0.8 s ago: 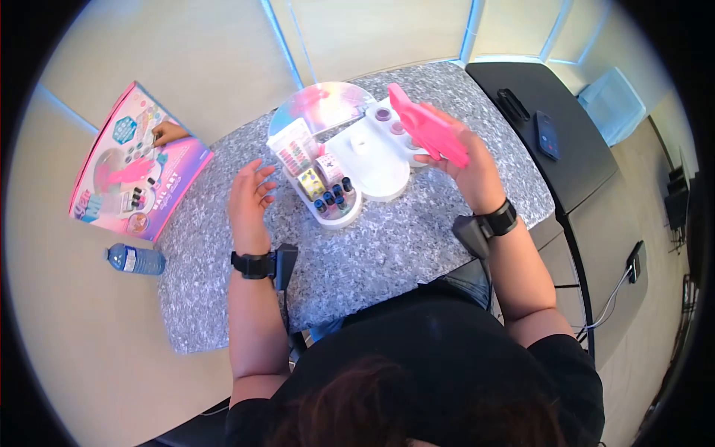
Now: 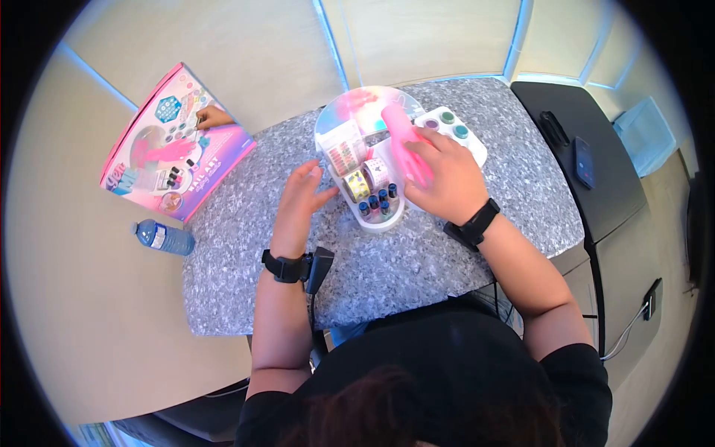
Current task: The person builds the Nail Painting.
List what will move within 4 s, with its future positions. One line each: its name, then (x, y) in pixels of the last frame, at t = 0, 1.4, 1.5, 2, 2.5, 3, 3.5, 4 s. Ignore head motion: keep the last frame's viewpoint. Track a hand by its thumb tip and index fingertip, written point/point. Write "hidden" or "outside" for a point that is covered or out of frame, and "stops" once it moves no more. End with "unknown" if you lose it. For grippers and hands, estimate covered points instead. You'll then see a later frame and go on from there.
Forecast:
holographic semicircular backdrop panel: (366, 110) (366, 110) (366, 110) (367, 110) (385, 99) (390, 111) stops
left hand: (312, 161)/(314, 157) (273, 121)/(291, 125) (268, 118)/(289, 121) (310, 127)/(318, 126) (323, 133)/(327, 124) (325, 148)/(330, 137) (322, 142)/(328, 135) (296, 170)/(312, 172)
right hand: (410, 176)/(408, 140) (476, 56)/(444, 74) (466, 64)/(437, 89) (449, 78)/(433, 96) (450, 104)/(444, 103) (455, 118)/(446, 117) (449, 113)/(447, 116) (478, 128)/(478, 145)

